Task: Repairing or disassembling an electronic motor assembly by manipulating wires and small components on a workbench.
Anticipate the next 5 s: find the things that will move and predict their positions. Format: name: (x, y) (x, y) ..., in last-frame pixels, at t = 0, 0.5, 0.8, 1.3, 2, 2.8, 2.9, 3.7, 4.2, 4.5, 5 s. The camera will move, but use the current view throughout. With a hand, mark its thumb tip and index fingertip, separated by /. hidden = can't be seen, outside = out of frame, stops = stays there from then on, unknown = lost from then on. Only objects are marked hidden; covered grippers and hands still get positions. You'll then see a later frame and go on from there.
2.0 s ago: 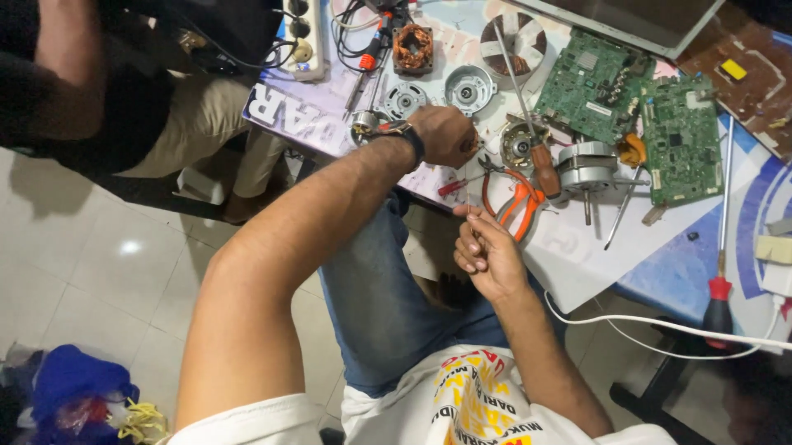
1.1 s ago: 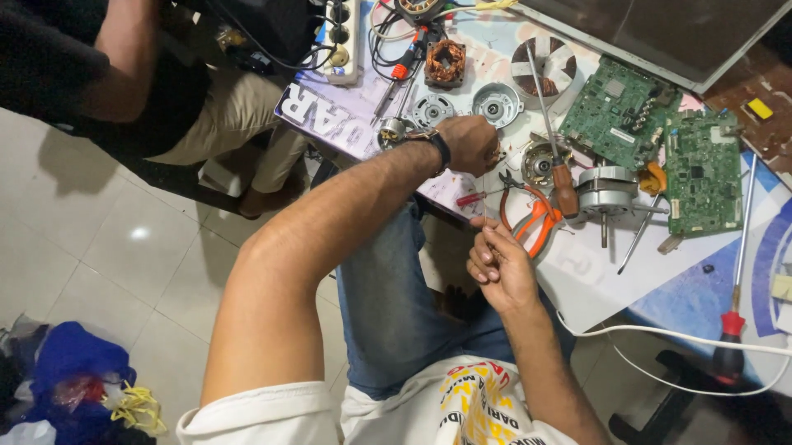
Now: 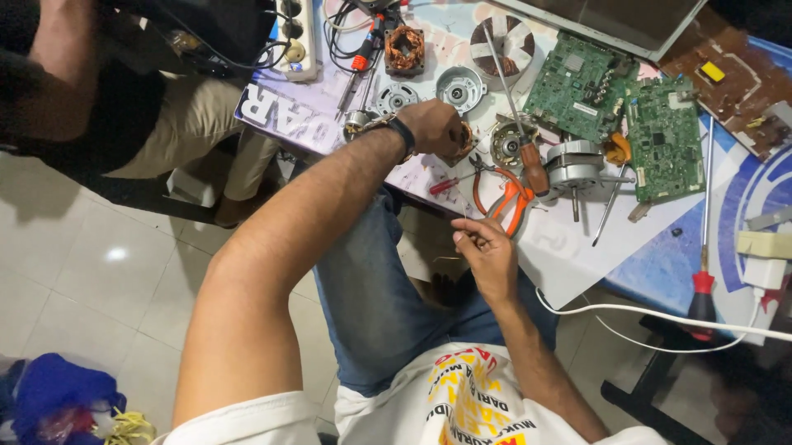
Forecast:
thin copper wire strand: (448, 257) (483, 233) (510, 190) (528, 189) (487, 172) (454, 165) (453, 164) (457, 158) (454, 164) (454, 156) (455, 151)
left hand: (453, 148)/(455, 144) (444, 148)/(450, 143) (441, 146)/(448, 141) (441, 147)/(444, 143) (442, 141)/(445, 141) (440, 133)/(440, 140) (438, 133)/(438, 140) (436, 136)/(438, 142) (437, 136)/(436, 143) (435, 136)/(437, 141) (445, 135)/(448, 140)
right hand: (454, 235)/(455, 221) (493, 246)/(491, 234) (538, 226)/(539, 210) (596, 207)/(605, 194) (507, 186)/(503, 197) (453, 170)/(451, 185) (452, 170)/(452, 184) (459, 159)/(456, 171) (461, 156)/(459, 167) (458, 162)/(455, 172) (447, 159)/(445, 171)

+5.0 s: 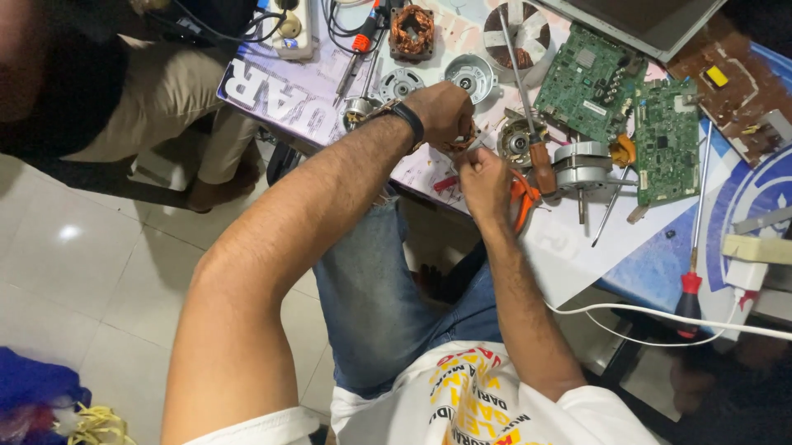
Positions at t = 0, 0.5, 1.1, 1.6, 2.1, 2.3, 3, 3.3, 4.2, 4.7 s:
thin copper wire strand: (468, 148) (483, 117) (484, 128) (504, 130) (501, 113) (510, 116) (510, 170) (494, 163) (472, 130) (452, 162)
left hand: (457, 130)/(460, 137) (499, 107)/(501, 99) (462, 118)/(468, 131) (447, 140)/(461, 141) (445, 145)/(458, 141) (443, 142)/(456, 146) (444, 145)/(456, 141) (448, 145)/(457, 140) (441, 144)/(454, 144) (442, 147)/(454, 145)
right hand: (459, 156)/(456, 169) (469, 124)/(469, 123) (525, 124)/(511, 126) (552, 117)/(535, 119) (568, 86)/(551, 86) (589, 97)/(580, 94) (585, 148)/(569, 154) (503, 169)/(499, 169) (484, 128)/(477, 127) (449, 180)/(439, 174)

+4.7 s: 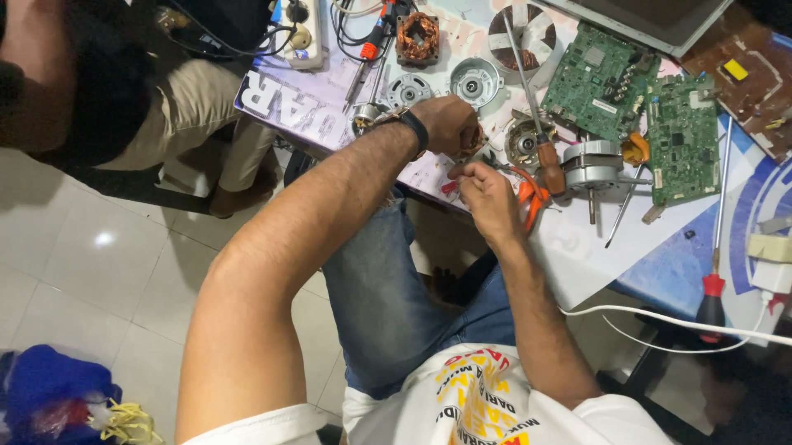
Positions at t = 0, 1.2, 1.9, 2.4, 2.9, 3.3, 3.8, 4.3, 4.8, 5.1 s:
thin copper wire strand: (463, 164) (477, 190) (494, 173) (483, 155) (476, 153) (472, 155) (473, 158) (469, 156) (468, 157) (480, 154)
left hand: (453, 150)/(466, 148) (457, 154)/(470, 147) (460, 137)/(469, 144) (463, 138)/(469, 144) (466, 141)/(471, 144) (462, 142)/(466, 145) (461, 139)/(466, 142) (458, 131)/(456, 140) (460, 136)/(460, 140) (464, 139)/(464, 145)
right hand: (460, 182)/(450, 176) (496, 199)/(484, 193) (516, 179)/(513, 177) (483, 159)/(479, 167) (476, 157)/(477, 166) (460, 160)/(469, 168) (467, 165)/(479, 159) (461, 161)/(465, 166) (462, 162)/(459, 163) (487, 159)/(483, 158)

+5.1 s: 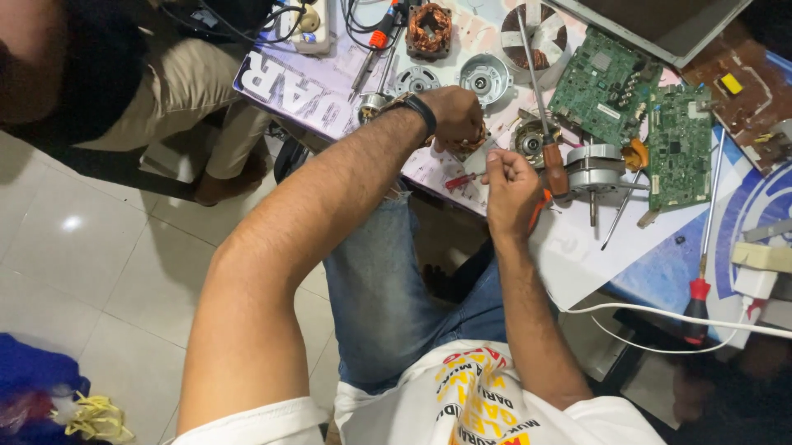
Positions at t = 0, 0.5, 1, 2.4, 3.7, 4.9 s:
thin copper wire strand: (486, 151) (492, 135) (486, 144) (478, 151) (491, 128) (506, 156)
left hand: (470, 135)/(469, 141) (499, 129)/(478, 140) (496, 127)/(474, 129) (472, 130)/(467, 142) (507, 119)/(511, 120) (465, 144)/(467, 139)
right hand: (493, 156)/(489, 155) (492, 140)/(491, 136) (487, 156)/(491, 161) (476, 157)/(471, 163) (489, 142)/(476, 151) (543, 153)/(515, 176)

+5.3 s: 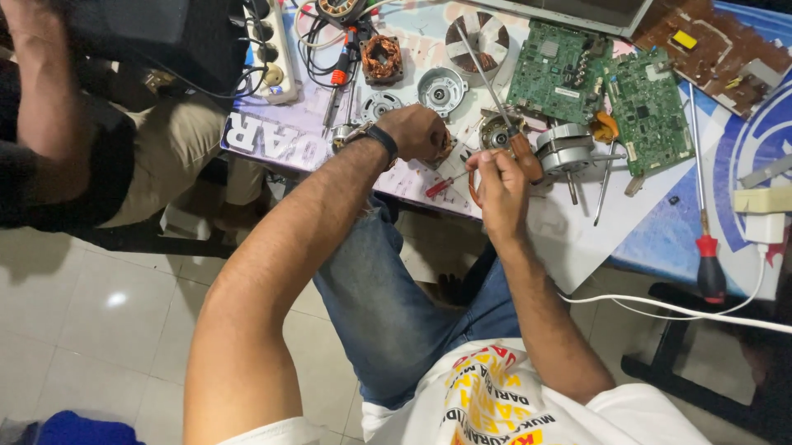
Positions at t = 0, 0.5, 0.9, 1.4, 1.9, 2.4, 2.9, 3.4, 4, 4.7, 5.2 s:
thin copper wire strand: (463, 161) (450, 165) (450, 161) (451, 157) (455, 163) (468, 169) (483, 177) (499, 213) (473, 161) (469, 161) (467, 161)
left hand: (432, 152)/(436, 148) (434, 156)/(439, 153) (442, 164)/(442, 154) (431, 151)/(433, 147) (438, 149)/(441, 146) (438, 140)/(438, 137) (434, 143)/(439, 138) (437, 138)/(438, 138) (441, 144)/(440, 140) (445, 153)/(437, 141) (445, 149)/(438, 141)
right hand: (485, 153)/(469, 164) (453, 167)/(443, 172) (449, 172)/(443, 168) (449, 163)/(441, 165) (463, 171)/(453, 168) (449, 177)/(445, 172) (511, 191)/(499, 173) (513, 200)/(511, 154) (484, 177)/(480, 153) (522, 143)/(511, 113) (485, 180)/(464, 164)

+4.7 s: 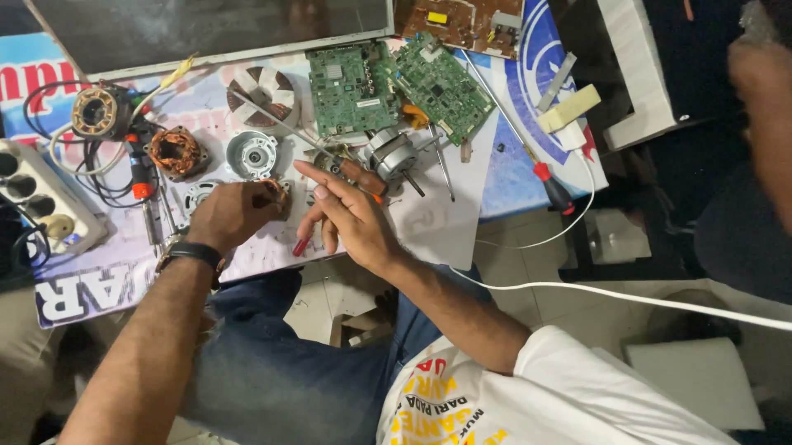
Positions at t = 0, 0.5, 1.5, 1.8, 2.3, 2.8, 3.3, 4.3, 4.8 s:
thin copper wire strand: (299, 218) (293, 222) (314, 206) (293, 219) (278, 225) (282, 213) (280, 209) (279, 188) (283, 193)
left hand: (282, 216)/(271, 206) (281, 211)/(273, 206) (274, 209)/(274, 198) (259, 211)/(268, 207) (257, 203)/(266, 213) (257, 203)/(267, 203) (265, 205)/(266, 202) (264, 172)/(274, 173) (282, 211)/(276, 204)
right hand: (318, 194)/(296, 168) (319, 232)/(295, 224) (334, 202)/(331, 198) (298, 221)/(299, 227) (282, 230)/(283, 238) (288, 220)/(283, 226) (279, 219)/(279, 224) (274, 197)/(274, 201) (287, 189)/(281, 194)

